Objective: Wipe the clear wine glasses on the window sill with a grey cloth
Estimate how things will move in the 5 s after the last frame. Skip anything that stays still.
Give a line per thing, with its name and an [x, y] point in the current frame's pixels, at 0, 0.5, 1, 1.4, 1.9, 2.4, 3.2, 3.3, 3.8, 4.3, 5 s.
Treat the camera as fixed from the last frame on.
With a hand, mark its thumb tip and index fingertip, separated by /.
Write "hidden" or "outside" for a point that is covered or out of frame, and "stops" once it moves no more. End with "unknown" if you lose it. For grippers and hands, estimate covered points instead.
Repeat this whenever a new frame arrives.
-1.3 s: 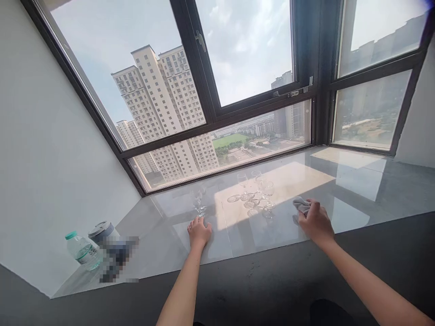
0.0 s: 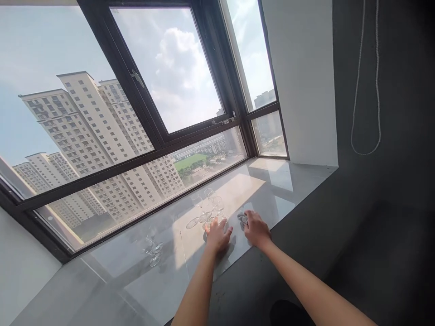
clear wine glass: [219, 215] [212, 227] [140, 280] [146, 267] [148, 264] [149, 263] [149, 263] [149, 263] [149, 263] [152, 261] [152, 261]
left hand: [231, 228]/[227, 221] [228, 246]/[223, 233] [157, 302]/[156, 284] [162, 285]/[159, 272] [160, 284]/[158, 275] [161, 284]/[158, 273] [162, 283]/[160, 272] [162, 284]/[159, 272] [162, 283]/[161, 274] [192, 255]/[194, 248] [209, 221]/[207, 219]

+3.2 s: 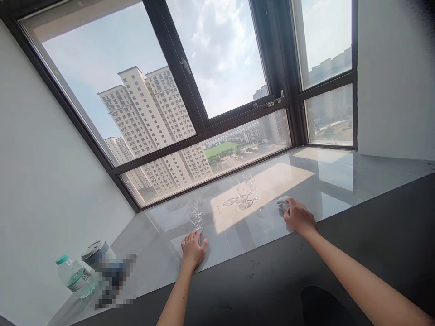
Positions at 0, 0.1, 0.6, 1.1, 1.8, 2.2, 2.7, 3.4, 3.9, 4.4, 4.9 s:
clear wine glass: [237, 187] [237, 187] [237, 187] [237, 187] [232, 192] [213, 199] [207, 202] stops
clear wine glass: [249, 190] [249, 190] [249, 190] [249, 190] [249, 190] [249, 190] [249, 190] [251, 191] [225, 204] [210, 208] [208, 210]
left hand: [204, 240]/[201, 232] [204, 240]/[201, 232] [204, 239]/[202, 234] [230, 225]/[231, 220] [244, 202]/[241, 200] [226, 207]/[222, 206] [218, 209]/[214, 207] [264, 202]/[260, 198] [243, 218]/[238, 213] [224, 215]/[217, 214] [261, 209]/[255, 201]

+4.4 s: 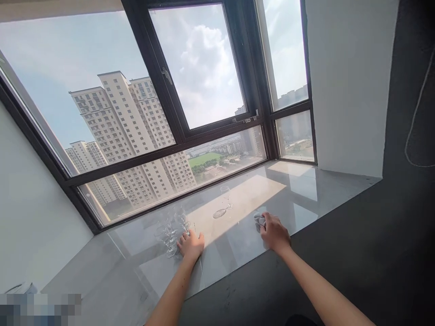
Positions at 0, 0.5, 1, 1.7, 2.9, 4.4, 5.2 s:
grey cloth: [260, 221] [259, 221] [259, 221] [258, 221] [260, 221] [204, 241] [226, 222]
clear wine glass: [226, 197] [226, 197] [227, 197] [227, 201] [180, 245] hidden [179, 236]
left hand: [200, 234]/[192, 233] [239, 226]/[232, 216] [237, 212]/[234, 206] [238, 217]/[235, 210] [191, 257]/[194, 267] unknown
right hand: [264, 224]/[262, 219] [264, 225]/[261, 219] [264, 225]/[260, 219] [264, 225]/[260, 219] [264, 224]/[262, 218] [214, 250]/[206, 219] [225, 224]/[231, 215]

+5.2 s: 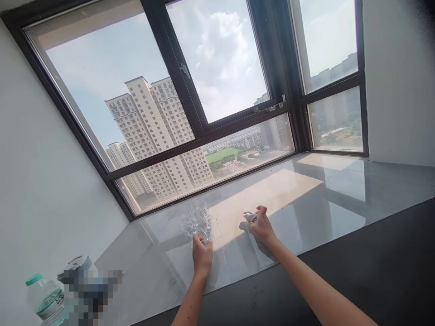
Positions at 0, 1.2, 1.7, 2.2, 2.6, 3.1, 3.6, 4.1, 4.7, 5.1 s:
clear wine glass: [203, 227] [235, 226] [238, 219] [241, 225] [225, 214] [224, 213] [244, 197] [244, 194] stops
left hand: [207, 239]/[201, 234] [229, 227]/[232, 228] [227, 228]/[233, 230] [226, 230]/[233, 230] [225, 229]/[229, 226] [232, 225]/[232, 226] [246, 211]/[247, 207] [216, 219]/[217, 216] [208, 222]/[204, 222] [208, 223]/[200, 220]
right hand: [250, 219]/[256, 210] [248, 227]/[245, 213] [256, 218]/[258, 207] [252, 220]/[255, 208] [255, 217]/[260, 207] [256, 218]/[258, 207] [258, 216]/[261, 206] [258, 216]/[261, 206] [258, 220]/[257, 208] [258, 220]/[256, 208]

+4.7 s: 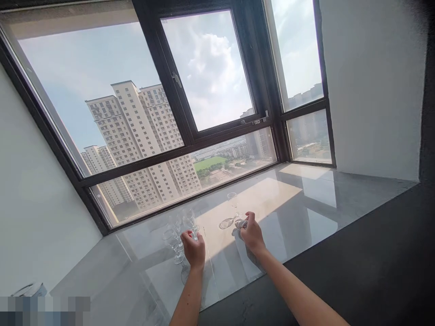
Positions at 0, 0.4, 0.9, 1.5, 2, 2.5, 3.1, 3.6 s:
grey cloth: [241, 225] [240, 225] [233, 222] [233, 219] [236, 218] [215, 234] [223, 232] [218, 238]
clear wine glass: [191, 230] [191, 230] [192, 227] [194, 227] [210, 224] [212, 230] [209, 232] [205, 225]
left hand: [195, 234]/[191, 233] [195, 235]/[186, 231] [197, 237]/[197, 235] [197, 237]/[199, 237] [204, 235]/[207, 231] [207, 238]/[211, 239] [210, 235]/[213, 236] [211, 240]/[213, 237]
right hand: [246, 229]/[245, 216] [246, 229]/[244, 216] [240, 227]/[234, 213] [238, 222]/[235, 211] [240, 222]/[236, 211] [225, 239]/[213, 234] [230, 236]/[225, 221] [226, 244]/[218, 230]

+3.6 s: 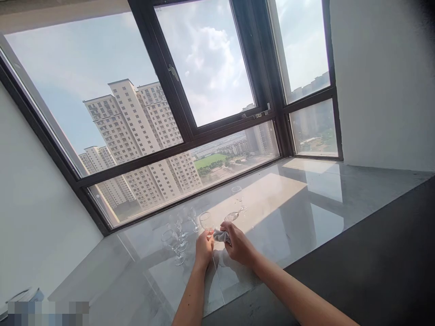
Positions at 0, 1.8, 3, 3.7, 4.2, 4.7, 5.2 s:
grey cloth: [221, 236] [227, 229] [233, 220] [231, 220] [227, 234] [225, 233] [226, 226]
clear wine glass: [175, 251] hidden [202, 224] [215, 233] [217, 234] [217, 236] [217, 226]
clear wine glass: [207, 223] [232, 208] [241, 204] stops
right hand: [230, 243]/[221, 228] [231, 232]/[228, 223] [239, 229]/[233, 213] [237, 227]/[231, 213] [231, 240]/[226, 226] [230, 239]/[226, 222] [230, 231]/[229, 215]

